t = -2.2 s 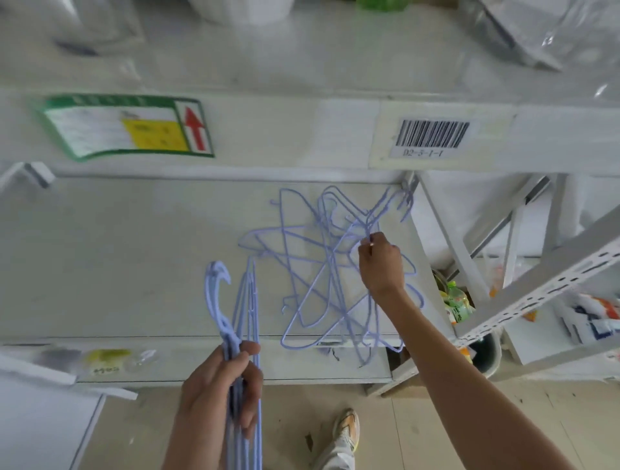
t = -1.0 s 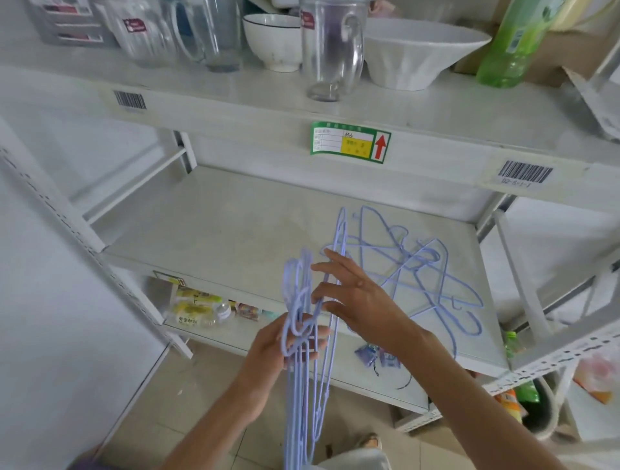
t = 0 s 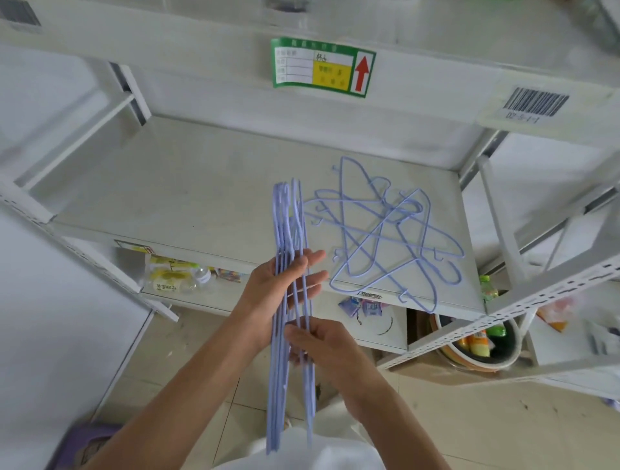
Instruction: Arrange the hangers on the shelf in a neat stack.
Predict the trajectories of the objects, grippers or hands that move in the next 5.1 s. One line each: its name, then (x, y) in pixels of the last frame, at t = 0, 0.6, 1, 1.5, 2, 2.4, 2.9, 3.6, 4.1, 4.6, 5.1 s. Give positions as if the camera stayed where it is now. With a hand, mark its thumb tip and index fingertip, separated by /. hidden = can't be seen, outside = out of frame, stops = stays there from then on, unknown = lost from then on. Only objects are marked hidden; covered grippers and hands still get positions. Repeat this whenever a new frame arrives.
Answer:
bunch of blue plastic hangers: (289, 315) (304, 325) (302, 293) (318, 286) (327, 283) (321, 290) (311, 310) (279, 310) (289, 300) (278, 288) (290, 285)
blue plastic hanger: (392, 252) (392, 252) (392, 252) (392, 252) (385, 251) (396, 239) (396, 252) (389, 236) (330, 300) hidden hidden
left hand: (306, 256)/(313, 253) (317, 269)/(332, 272) (311, 239)/(330, 240) (326, 226)/(341, 236) (322, 229)/(339, 237) (324, 233)/(340, 241) (319, 252)/(334, 259) (279, 236)/(301, 245) (295, 255)/(306, 253) (280, 240)/(286, 232) (290, 239)/(299, 237)
right hand: (288, 328)/(281, 341) (304, 342)/(286, 354) (305, 349)/(288, 367) (416, 265)/(407, 264) (397, 219)/(403, 207) (437, 201)/(435, 203) (407, 261)/(394, 265) (407, 212)/(400, 224) (309, 254)/(306, 277) (289, 299)/(279, 320) (375, 226)/(383, 240)

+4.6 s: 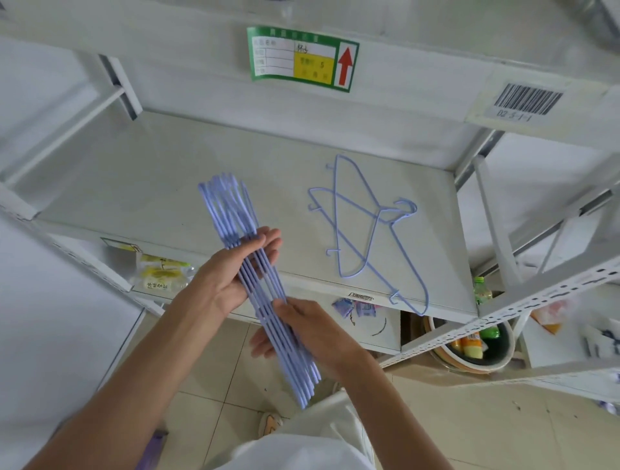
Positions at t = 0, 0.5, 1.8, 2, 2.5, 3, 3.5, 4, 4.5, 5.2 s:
bunch of blue plastic hangers: (263, 291) (276, 288) (322, 268) (314, 280) (318, 301) (367, 265) (389, 293) (409, 313) (405, 287) (368, 216)
blue plastic hanger: (380, 244) (380, 244) (374, 239) (361, 240) (361, 293) hidden hidden hidden hidden hidden
left hand: (266, 241)/(273, 233) (276, 240)/(287, 238) (313, 216)/(323, 211) (308, 227)/(319, 220) (336, 246)/(339, 252) (376, 209)/(383, 211) (401, 237)/(406, 237) (439, 263)/(433, 266) (417, 239)/(418, 240) (377, 195)/(383, 194)
right hand: (274, 302)/(263, 324) (367, 227)/(375, 241) (387, 243)/(387, 250) (370, 230)/(364, 235) (349, 262)/(340, 276) (363, 281)/(345, 293) (380, 354)/(372, 370) (390, 382)/(374, 391) (401, 306)/(379, 304) (360, 246)/(352, 248)

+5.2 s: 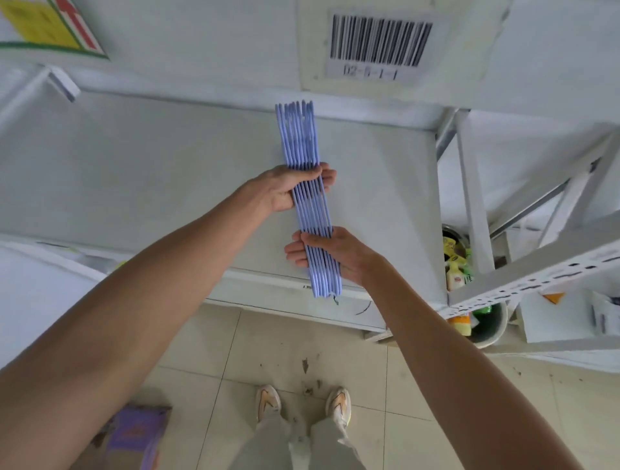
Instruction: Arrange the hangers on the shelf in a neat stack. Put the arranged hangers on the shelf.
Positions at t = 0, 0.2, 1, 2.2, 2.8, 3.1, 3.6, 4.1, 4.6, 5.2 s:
bunch of blue plastic hangers: (310, 202) (308, 209) (304, 236) (306, 200) (306, 207) (303, 224) (306, 201) (307, 209) (247, 190) (36, 228)
left hand: (323, 174)/(328, 172) (321, 180)/(326, 177) (277, 240)/(279, 196) (285, 178)/(282, 189) (279, 196)/(264, 206) (279, 226)/(260, 213) (289, 193)/(259, 194) (285, 211)/(257, 205) (216, 186)/(191, 205) outside
right hand: (299, 238)/(291, 241) (291, 229)/(289, 233) (327, 260)/(363, 255) (340, 190)/(351, 196) (335, 202)/(352, 206) (332, 230)/(358, 218) (329, 202)/(351, 190) (328, 206)/(359, 207) (265, 175)/(303, 184) (47, 198)/(115, 197)

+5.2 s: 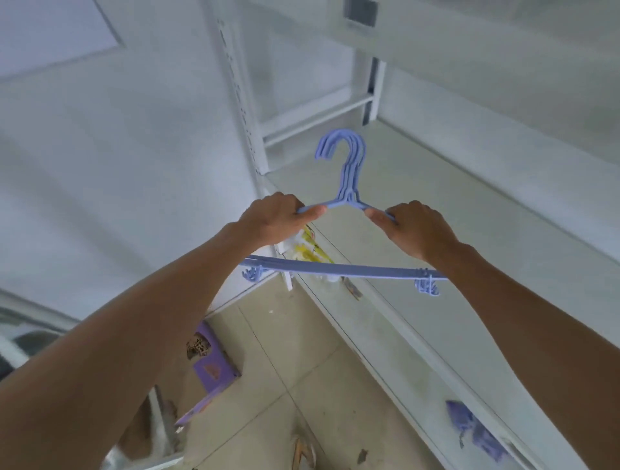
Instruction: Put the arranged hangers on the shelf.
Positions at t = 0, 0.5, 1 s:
bunch of blue plastic hangers: (346, 225) (310, 186) (332, 160)
left hand: (325, 209)/(285, 227) (294, 172)/(261, 185) (325, 151)/(296, 164)
right hand: (370, 210)/(406, 234) (332, 166)/(354, 180) (347, 147)/(352, 149)

